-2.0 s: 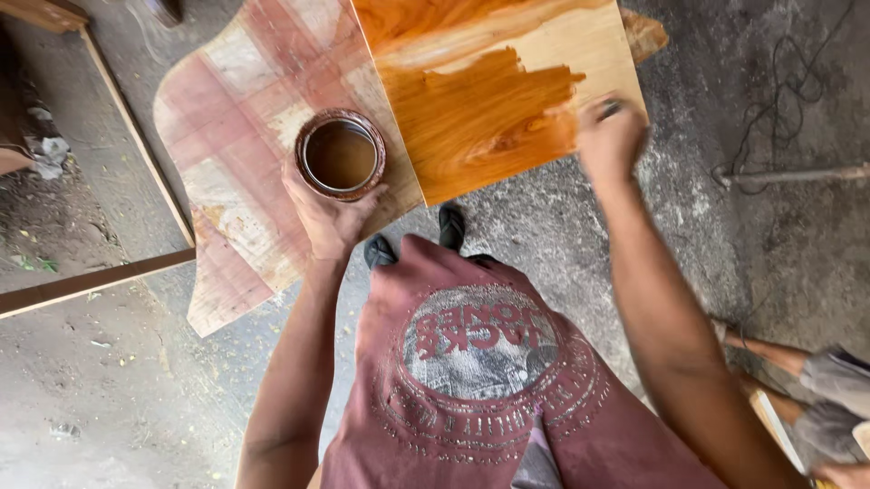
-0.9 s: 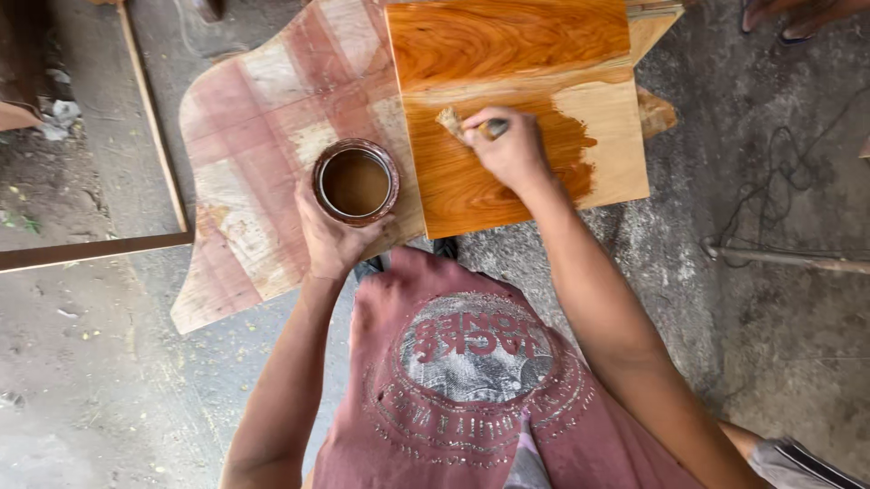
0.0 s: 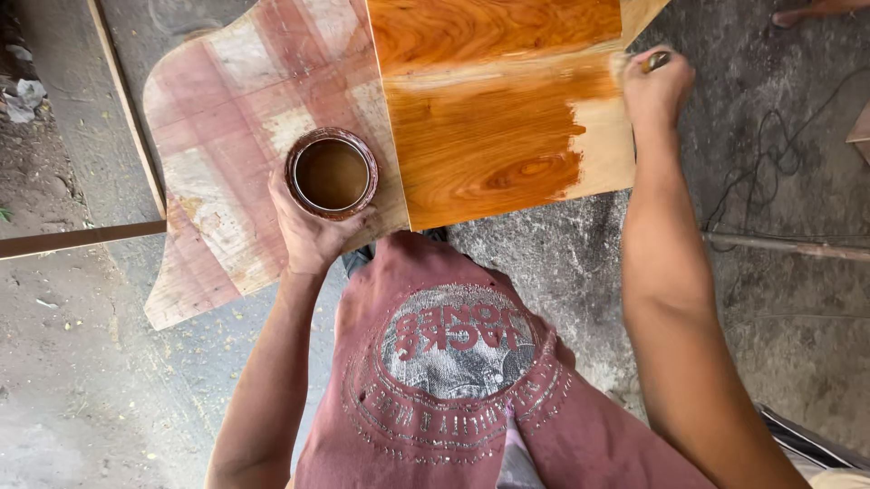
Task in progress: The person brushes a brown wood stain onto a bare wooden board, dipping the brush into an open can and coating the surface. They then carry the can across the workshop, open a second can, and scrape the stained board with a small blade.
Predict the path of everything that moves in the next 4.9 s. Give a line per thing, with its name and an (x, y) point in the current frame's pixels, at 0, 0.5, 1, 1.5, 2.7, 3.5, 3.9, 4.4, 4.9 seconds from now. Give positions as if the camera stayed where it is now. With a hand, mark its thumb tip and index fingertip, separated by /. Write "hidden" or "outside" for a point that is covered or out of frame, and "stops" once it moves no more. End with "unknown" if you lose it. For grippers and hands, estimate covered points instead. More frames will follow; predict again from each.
open can of wood stain: (332, 175) (332, 174) (331, 173) (332, 173) (341, 167) (343, 175) (350, 166) (337, 178) (324, 189)
paintbrush with yellow and black handle: (639, 62) (646, 63) (573, 127) (554, 159) (595, 46) (648, 103) (691, 42) (570, 197) (483, 242)
left hand: (372, 209)/(288, 159) (370, 207)/(288, 158) (374, 206)/(290, 155) (373, 208)/(286, 159) (383, 202)/(298, 150) (384, 210)/(299, 160) (393, 201)/(310, 149) (380, 212)/(295, 164) (366, 228)/(270, 173)
right hand: (619, 58)/(613, 59) (622, 60)/(614, 67) (588, 117)/(590, 114) (539, 161)/(545, 161) (590, 58)/(587, 45) (647, 102)/(647, 92) (675, 48)/(677, 38) (560, 199)/(565, 195) (485, 248)/(487, 241)

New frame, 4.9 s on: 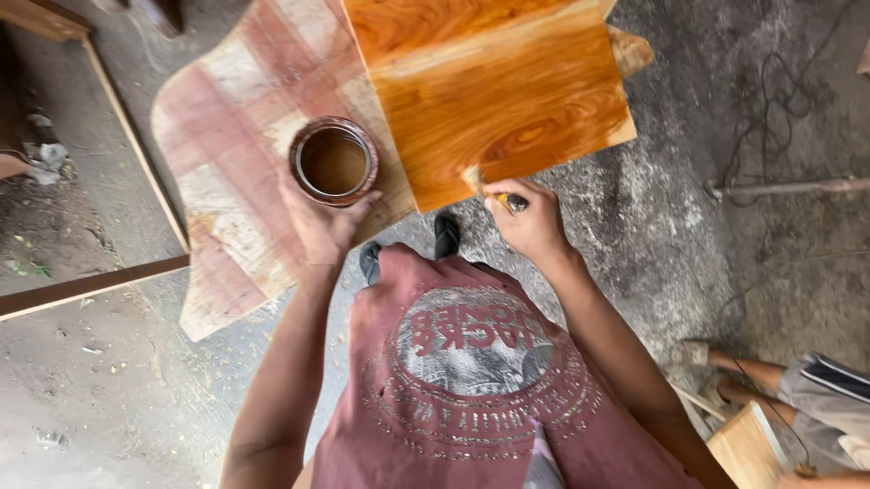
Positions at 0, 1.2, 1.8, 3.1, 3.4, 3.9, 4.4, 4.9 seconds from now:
open can of wood stain: (334, 163) (335, 163) (317, 165) (315, 165) stops
paintbrush with yellow and black handle: (495, 192) (427, 166) (627, 151) (534, 141) (620, 105) (612, 183) (610, 175) (637, 174)
rectangular wooden board: (489, 71) (489, 71) (489, 71) (489, 71) (489, 71) (489, 71) (463, 92) (479, 80)
left hand: (380, 196)/(283, 154) (362, 198)/(288, 145) (367, 196)/(268, 161) (367, 189)/(280, 160) (366, 190)/(277, 162) (371, 233)/(337, 216) (389, 209)/(394, 210) (395, 198)/(403, 203)
right hand: (498, 197)/(499, 190) (426, 157)/(430, 154) (615, 148)/(624, 140) (539, 143)/(542, 142) (613, 108)/(618, 106) (614, 176)/(618, 172) (613, 177)/(611, 169) (648, 176)/(642, 171)

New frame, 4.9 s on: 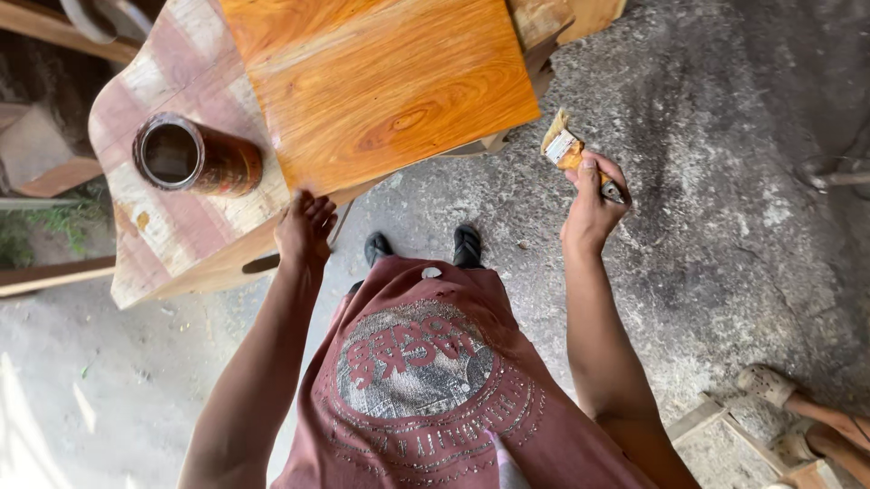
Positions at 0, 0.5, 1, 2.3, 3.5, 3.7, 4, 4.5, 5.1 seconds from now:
paintbrush with yellow and black handle: (579, 159) (526, 160) (446, 203) (304, 280) (644, 204) (629, 209) (644, 188) (674, 153) (620, 167)
rectangular wooden board: (378, 61) (385, 84) (377, 108) (394, 110) (387, 57) (410, 13) outside outside outside
left hand: (297, 189)/(310, 195) (319, 224)/(295, 222) (329, 186)/(305, 140) (339, 151)/(304, 116) (409, 165)/(403, 145) (434, 100)/(426, 100) outside outside (426, 71)/(462, 87)
right hand: (590, 161)/(588, 155) (523, 166)/(529, 156) (440, 209)/(445, 199) (302, 282)/(301, 272) (656, 205)/(658, 202) (644, 211)/(645, 206) (658, 190)/(658, 185) (693, 152)/(695, 146) (634, 166)/(635, 158)

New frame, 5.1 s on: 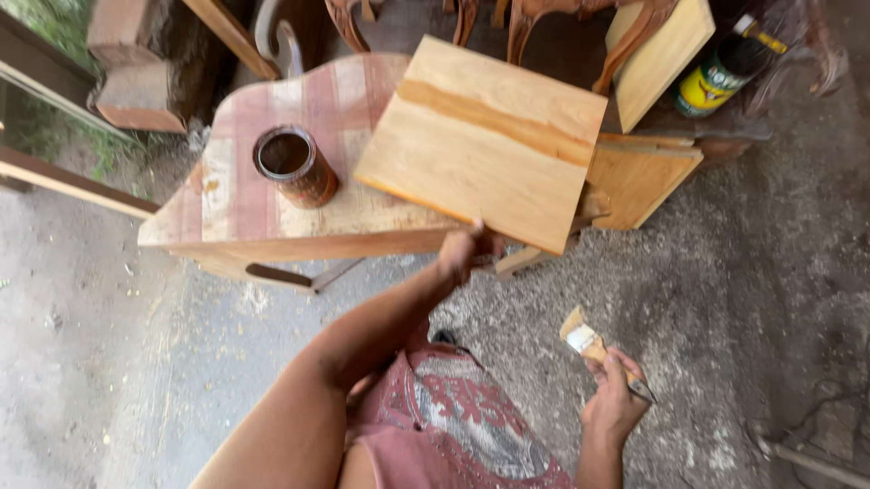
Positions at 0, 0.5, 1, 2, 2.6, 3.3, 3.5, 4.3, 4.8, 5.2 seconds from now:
open can of wood stain: (295, 167) (295, 167) (295, 167) (335, 172) (347, 174) (342, 164) (329, 143) (314, 143) (318, 138) (325, 136)
paintbrush with yellow and black handle: (601, 353) (586, 314) (581, 271) (413, 161) (318, 165) (408, 187) (484, 167) (475, 99) (430, 85) (425, 106)
rectangular wooden board: (485, 141) (493, 146) (506, 155) (482, 142) stops
left hand: (485, 209)/(504, 232) (400, 175)/(366, 171) (419, 216)/(394, 216) (340, 198)/(288, 151) (343, 206)/(305, 144) (338, 188)/(296, 138) (340, 165)/(285, 129) (353, 156)/(290, 143) (355, 151)/(291, 137) (358, 149)/(292, 136)
right hand: (612, 357)/(615, 352) (601, 314)/(607, 300) (590, 257)/(584, 246) (407, 162)/(417, 152) (309, 167)/(311, 154) (430, 185)/(424, 183) (507, 163)/(500, 167) (462, 96)/(463, 97) (427, 80)/(426, 80) (420, 110)/(415, 101)

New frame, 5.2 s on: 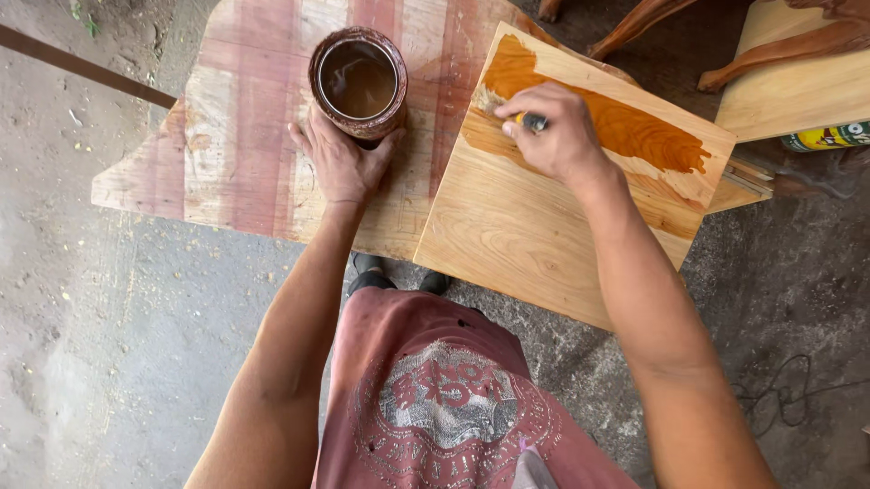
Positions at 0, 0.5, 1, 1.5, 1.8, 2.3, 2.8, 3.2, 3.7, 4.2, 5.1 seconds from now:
open can of wood stain: (359, 87) (353, 87) (340, 90) (343, 89) (346, 86) (350, 84) (346, 85) (335, 86) stops
paintbrush with yellow and black handle: (514, 114) (653, 160) (591, 143) (610, 147) (587, 81) (516, 25) (652, 93) (682, 112) (746, 155) (674, 201) (746, 233)
left hand: (403, 131)/(316, 90) (396, 135)/(318, 99) (384, 137)/(303, 99) (385, 138)/(304, 97) (389, 133)/(309, 99) (392, 134)/(316, 94) (385, 132)/(308, 93) (377, 135)/(292, 93) (370, 131)/(280, 84) (368, 131)/(282, 85) (378, 129)/(280, 77)
right hand: (505, 115)/(503, 103) (645, 152)/(649, 149) (574, 136)/(578, 146) (597, 143)/(604, 144) (579, 73)/(575, 86) (505, 36)/(501, 40) (652, 64)/(651, 68) (679, 93)/(678, 97) (720, 144)/(720, 144) (678, 200)/(683, 193) (731, 234)/(735, 222)

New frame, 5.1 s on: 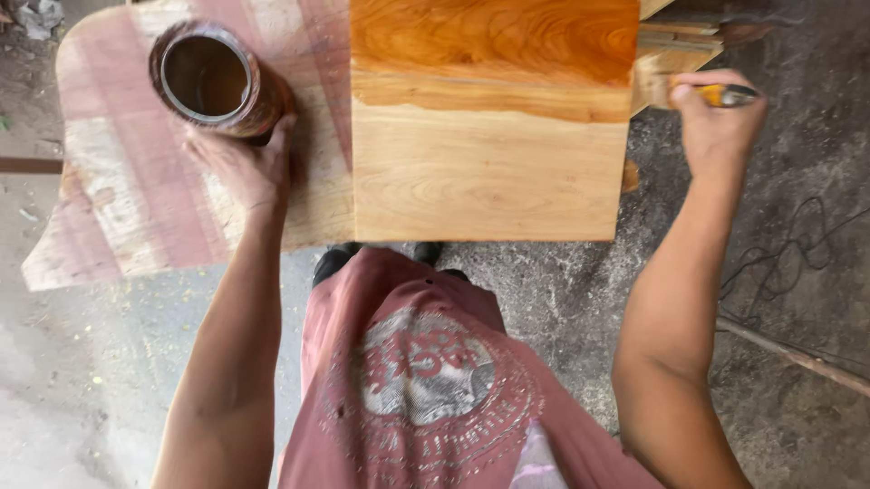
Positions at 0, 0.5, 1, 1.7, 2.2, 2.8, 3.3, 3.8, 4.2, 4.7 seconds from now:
open can of wood stain: (219, 84) (223, 81) (223, 81) (223, 81) (225, 77) (251, 137) (252, 206) (270, 183) (251, 162) (259, 160)
paintbrush with yellow and black handle: (693, 91) (401, 127) (396, 119) (372, 110) (406, 275) (295, 196) (335, 217) (465, 219) (425, 210) (432, 186)
left hand: (296, 118)/(175, 99) (287, 185)/(210, 141) (163, 238)/(139, 213) (204, 231)/(171, 203) (292, 131)/(175, 41) (306, 172)/(212, 89) (316, 233)/(220, 160) (321, 219)/(248, 135) (306, 202)/(211, 120) (308, 200)/(229, 121)
right hand: (679, 98)/(679, 83) (396, 136)/(393, 122) (390, 139)/(385, 129) (367, 120)/(364, 115) (394, 279)/(399, 265) (284, 198)/(294, 191) (323, 214)/(336, 207) (482, 232)/(487, 224) (427, 208)/(432, 202) (428, 182)/(431, 179)

